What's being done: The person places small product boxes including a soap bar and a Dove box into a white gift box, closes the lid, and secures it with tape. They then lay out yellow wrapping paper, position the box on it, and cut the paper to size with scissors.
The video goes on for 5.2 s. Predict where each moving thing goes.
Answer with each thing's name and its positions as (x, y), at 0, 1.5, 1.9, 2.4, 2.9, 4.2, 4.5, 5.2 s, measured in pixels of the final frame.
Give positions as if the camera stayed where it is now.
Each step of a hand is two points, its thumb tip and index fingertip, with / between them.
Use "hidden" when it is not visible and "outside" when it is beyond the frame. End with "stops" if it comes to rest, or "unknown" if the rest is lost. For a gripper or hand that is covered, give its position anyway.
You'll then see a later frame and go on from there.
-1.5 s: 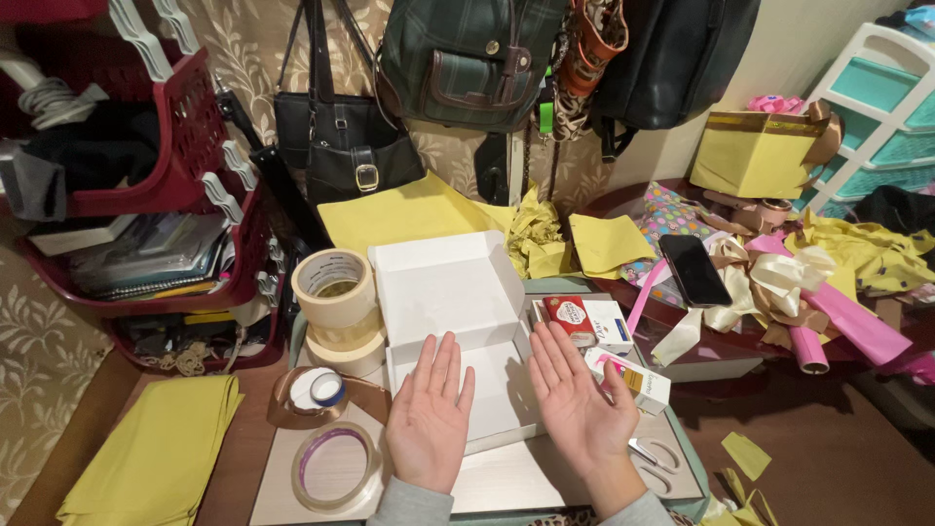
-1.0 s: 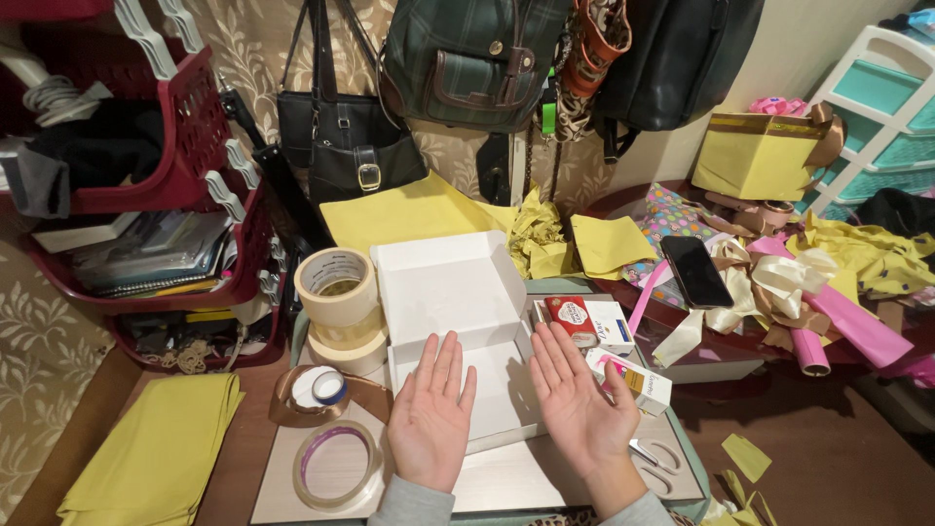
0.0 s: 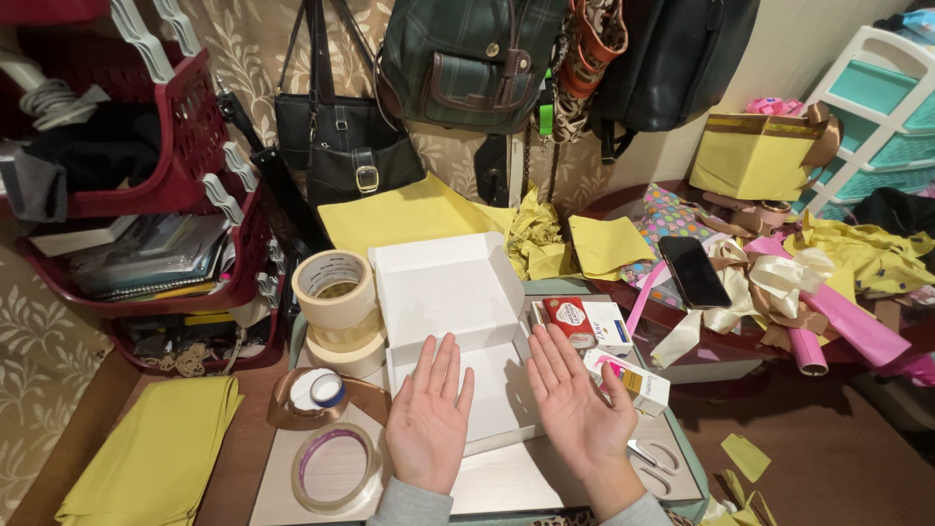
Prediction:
white cardboard gift box: (460, 335) (450, 352) (462, 362) stops
white carton with pink and gold label: (630, 381) (619, 350) (461, 381) (448, 379) (483, 390) (444, 379) (430, 393) (418, 404)
left hand: (407, 375)/(433, 337) (396, 409)/(383, 369) (409, 412)/(388, 379) (403, 405)/(390, 372) (484, 416)/(473, 372) (452, 395)/(416, 354) (434, 402)/(403, 361) (437, 408)/(415, 381)
right hand: (605, 358)/(550, 327) (633, 386)/(657, 356) (476, 417)/(481, 361) (468, 411)/(469, 363) (524, 396)/(510, 354) (467, 417)/(462, 364) (449, 447)/(446, 372) (450, 455)/(438, 408)

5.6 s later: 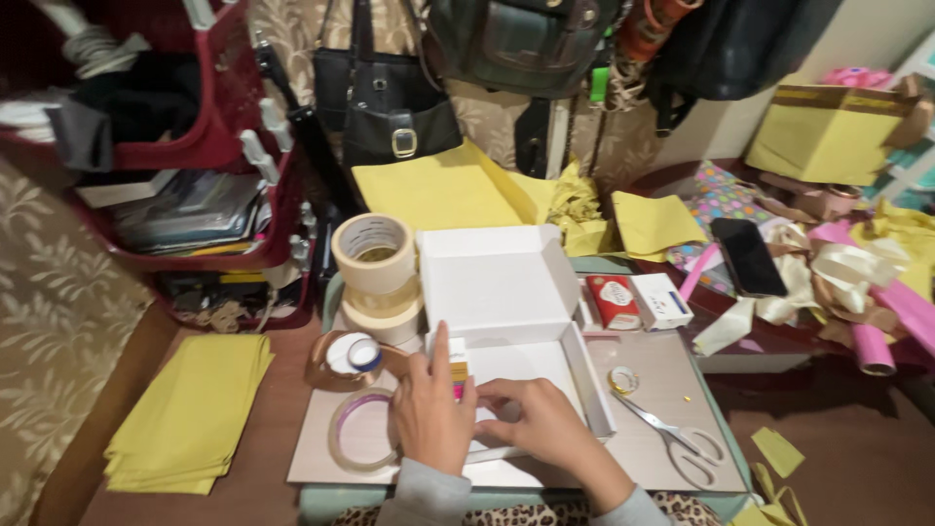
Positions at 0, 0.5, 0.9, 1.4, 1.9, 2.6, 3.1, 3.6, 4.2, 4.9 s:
red Imperial Leather soap bar: (614, 300) (614, 300) (623, 299) (521, 354) (504, 351) (519, 383) (519, 382) (521, 388) (523, 402) (504, 332)
left hand: (468, 382)/(440, 322) (466, 382)/(439, 317) (468, 386)/(440, 323) (527, 397)/(470, 313) (517, 384)/(479, 347) (514, 372)/(506, 349) (508, 371)/(499, 337) (508, 369)/(502, 345) (512, 386)/(502, 370) (484, 365)/(458, 337)
right hand: (479, 429)/(474, 397) (609, 325)/(638, 308) (602, 323)/(672, 295) (536, 390)/(532, 326) (537, 365)/(565, 306) (528, 367)/(519, 347) (530, 368)/(519, 349) (524, 364)/(513, 356) (529, 388)/(525, 365) (545, 350)/(541, 320)

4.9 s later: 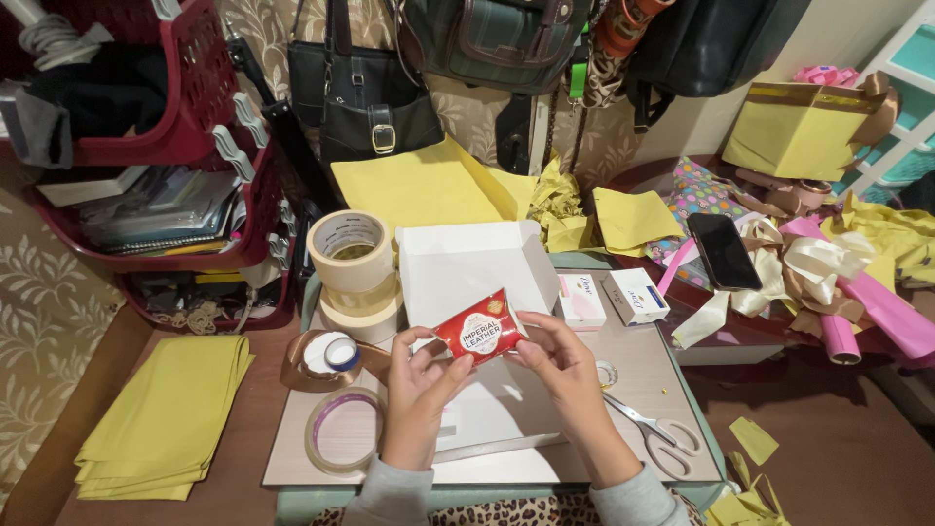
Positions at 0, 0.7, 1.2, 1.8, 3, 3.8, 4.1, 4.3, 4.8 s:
red Imperial Leather soap bar: (481, 330) (480, 323) (486, 352) (469, 360) (476, 363) (471, 362) stops
pink and white Dove soap box: (580, 300) (580, 300) (580, 300) (580, 300) (588, 289) (498, 342) (508, 350) (520, 375) (519, 409)
left hand: (460, 364)/(435, 336) (452, 354)/(449, 323) (435, 353)/(424, 321) (466, 382)/(468, 354) (478, 387)/(471, 359) (485, 364)/(468, 317) (495, 374)/(477, 333) (452, 354)/(460, 347) (464, 393)/(473, 360)
right hand: (522, 347)/(518, 317) (523, 346)/(513, 323) (507, 356)/(504, 331) (484, 379)/(487, 345) (573, 320)/(605, 271) (511, 389)/(538, 312) (513, 388)/(527, 320) (546, 411)/(533, 338) (547, 430)/(525, 383)

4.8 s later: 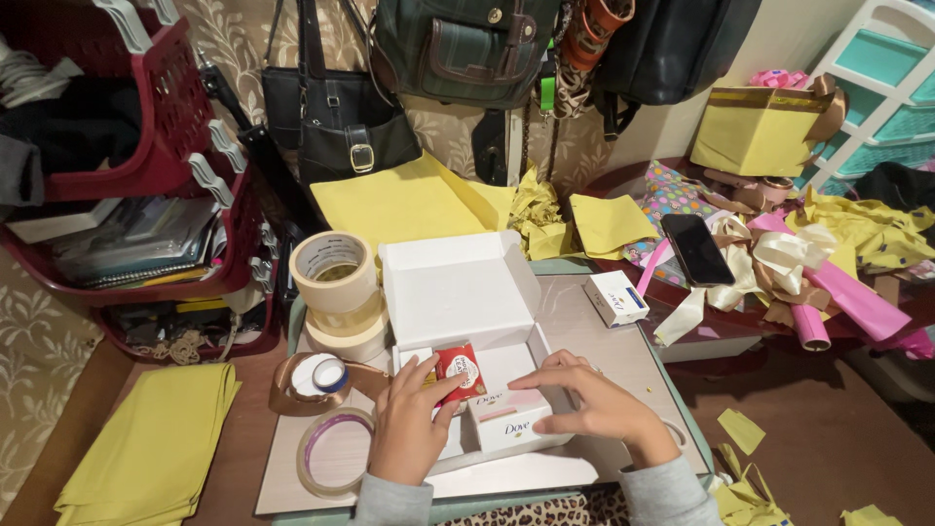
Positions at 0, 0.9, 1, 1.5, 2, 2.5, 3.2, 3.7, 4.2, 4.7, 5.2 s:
pink and white Dove soap box: (510, 416) (494, 416) (497, 411) (506, 356) (501, 361) (506, 360) (504, 356) (517, 347) stops
blue and white Dove soap box: (617, 298) (617, 298) (617, 298) (617, 298) (617, 298) (617, 298) (617, 298) (614, 296) (609, 293) (544, 325) (515, 336)
left hand: (455, 405)/(462, 372) (446, 398)/(459, 374) (444, 399)/(459, 372) (457, 405)/(459, 374) (453, 407)/(464, 369) (462, 403)/(454, 364) (462, 402)/(464, 356) (468, 414)/(479, 370) (489, 444)/(476, 368) (478, 421)/(478, 367) (468, 427)/(469, 366)
right hand: (539, 436)/(514, 391) (519, 448)/(499, 387) (524, 440)/(501, 381) (495, 406)/(518, 336) (509, 402)/(507, 351) (496, 403)/(510, 353) (490, 402)/(513, 348) (595, 315)/(624, 284) (595, 312)/(643, 277) (558, 357)/(559, 300) (518, 372)/(534, 308)

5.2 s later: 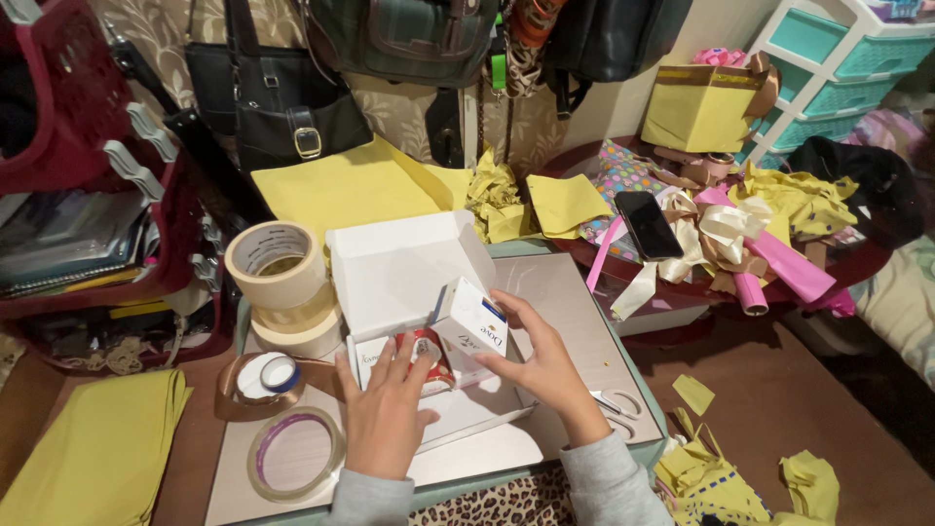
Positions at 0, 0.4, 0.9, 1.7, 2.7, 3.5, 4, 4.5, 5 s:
red Imperial Leather soap bar: (425, 358) (425, 346) (366, 328) (380, 339) (466, 366) (451, 410) (463, 416) stops
blue and white Dove soap box: (473, 324) (475, 336) (433, 366) (422, 359) (410, 360) stops
left hand: (431, 419)/(429, 357) (448, 377)/(434, 335) (384, 355)/(360, 320) (400, 366)/(382, 325) (429, 385)/(424, 350) (421, 391)/(424, 381) (415, 384)/(418, 363) (394, 387)/(387, 351) (379, 360)/(371, 334)
right hand: (478, 360)/(492, 294) (485, 355)/(486, 307) (435, 391)/(443, 332) (448, 391)/(443, 326) (481, 385)/(474, 324) (469, 396)/(463, 378) (479, 368)/(477, 359) (486, 362)/(474, 338) (503, 333)/(497, 316)

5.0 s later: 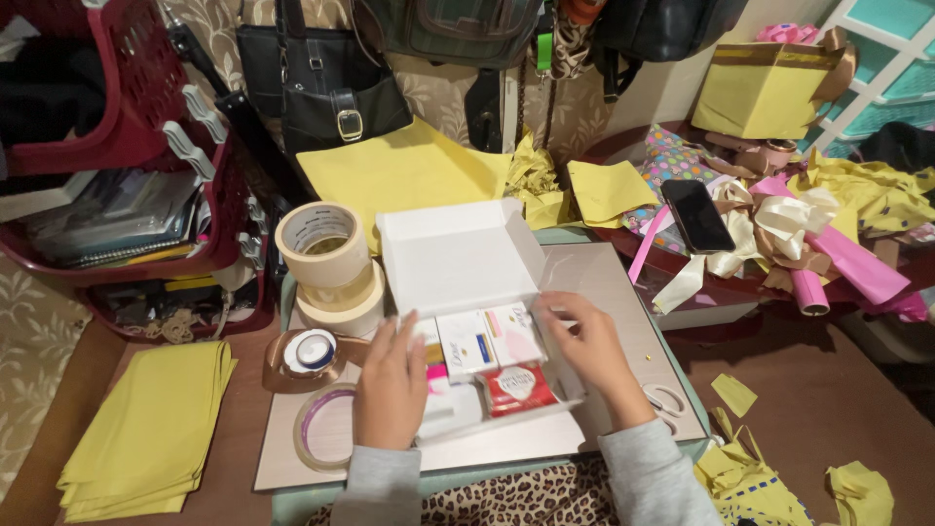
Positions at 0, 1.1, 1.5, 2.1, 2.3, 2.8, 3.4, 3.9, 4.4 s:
white cardboard gift box: (470, 314) (496, 307) (496, 310) (506, 357) (518, 391) (509, 402) (507, 398) (503, 355) (519, 323)
left hand: (421, 339)/(413, 313) (418, 326)/(418, 298) (430, 321)/(401, 282) (411, 359)/(418, 301) (386, 338)/(434, 317) (420, 363)/(418, 331) (428, 383)/(412, 362) (427, 367)/(411, 342) (404, 350)/(402, 299)
right hand: (543, 320)/(538, 302) (591, 288)/(573, 275) (602, 293)/(577, 277) (620, 303)/(589, 290) (609, 304)/(573, 297) (587, 368)/(569, 343) (597, 440)/(585, 346) (577, 361)/(570, 336) (633, 326)/(613, 302)

